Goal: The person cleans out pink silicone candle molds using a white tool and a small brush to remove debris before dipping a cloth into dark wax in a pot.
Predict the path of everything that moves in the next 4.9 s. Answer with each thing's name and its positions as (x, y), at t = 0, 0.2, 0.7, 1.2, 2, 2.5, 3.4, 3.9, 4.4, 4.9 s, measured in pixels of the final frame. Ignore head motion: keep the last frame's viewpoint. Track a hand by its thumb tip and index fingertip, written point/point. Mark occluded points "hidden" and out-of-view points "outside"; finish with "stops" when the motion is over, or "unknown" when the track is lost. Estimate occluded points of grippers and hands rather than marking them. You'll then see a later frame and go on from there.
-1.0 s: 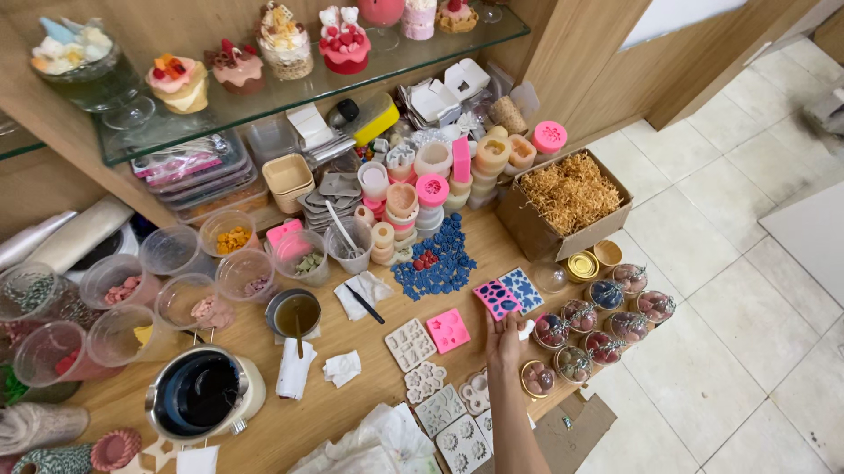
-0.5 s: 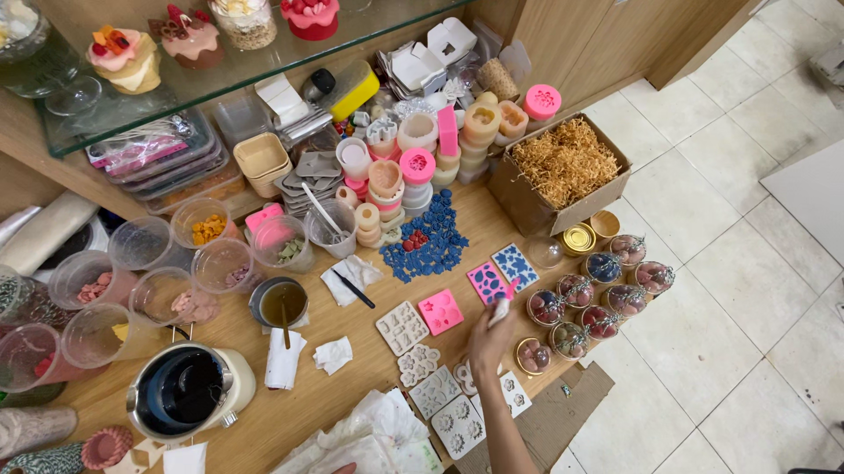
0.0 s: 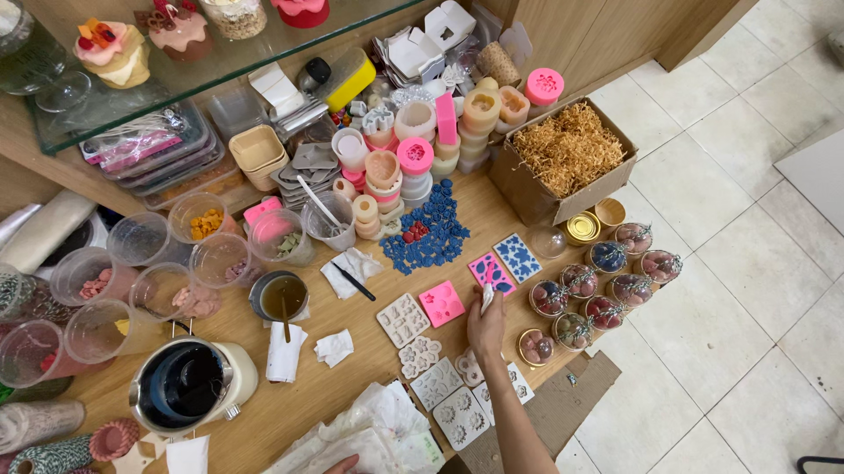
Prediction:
white leaf-pattern silicone mold: (437, 383) (437, 383) (437, 383) (437, 383) (437, 383) (436, 384) outside stops
small pink spatula: (489, 279) (490, 281) (494, 281) (493, 316) (438, 346) (471, 345) (328, 439) (404, 334) (354, 294) (341, 304)
small white tissue wad: (487, 298) (488, 299) (491, 298) (501, 341) (449, 368) (489, 376) (359, 462) (415, 346) (371, 303) (374, 313)
right hand: (479, 297)/(483, 294) (481, 297)/(485, 296) (483, 298)/(487, 294) (470, 354)/(479, 340) (430, 391)/(444, 380) (448, 418)/(450, 405) outside (404, 365)/(404, 362) (358, 309)/(365, 294) (288, 382)/(292, 365)

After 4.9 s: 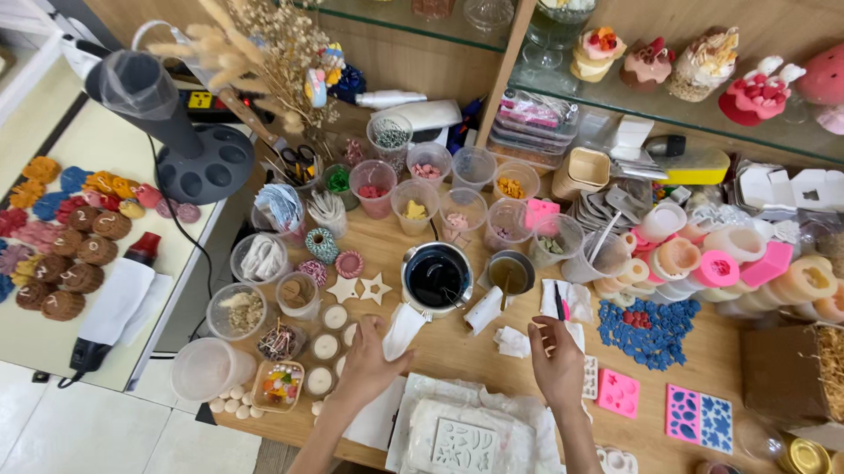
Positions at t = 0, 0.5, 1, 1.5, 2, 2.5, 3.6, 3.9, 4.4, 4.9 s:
crumpled white tissue: (512, 342) (498, 345) (503, 361) (486, 372) (489, 325) (467, 305) (423, 263) (424, 260) (434, 265) (480, 311)
steel wax pot with wrapped handle: (437, 278) (437, 278) (437, 278) (437, 278) (437, 278) (437, 278) (418, 275) (419, 275) (423, 279) (443, 332)
left hand: (413, 352)/(379, 323) (405, 325)/(398, 333) (415, 351)/(380, 327) (457, 381)/(452, 382) (465, 332)/(474, 338) (455, 317)/(462, 317) (407, 326)/(388, 317) (413, 331)/(408, 326) (402, 313)/(410, 342) (405, 377)/(409, 414)
right hand: (533, 331)/(540, 323) (494, 356)/(503, 335) (505, 364)/(504, 366) (489, 379)/(490, 375) (494, 317)/(501, 320) (463, 303)/(481, 305) (420, 269)/(420, 257) (420, 266)/(420, 255) (434, 269)/(437, 259) (487, 324)/(492, 322)

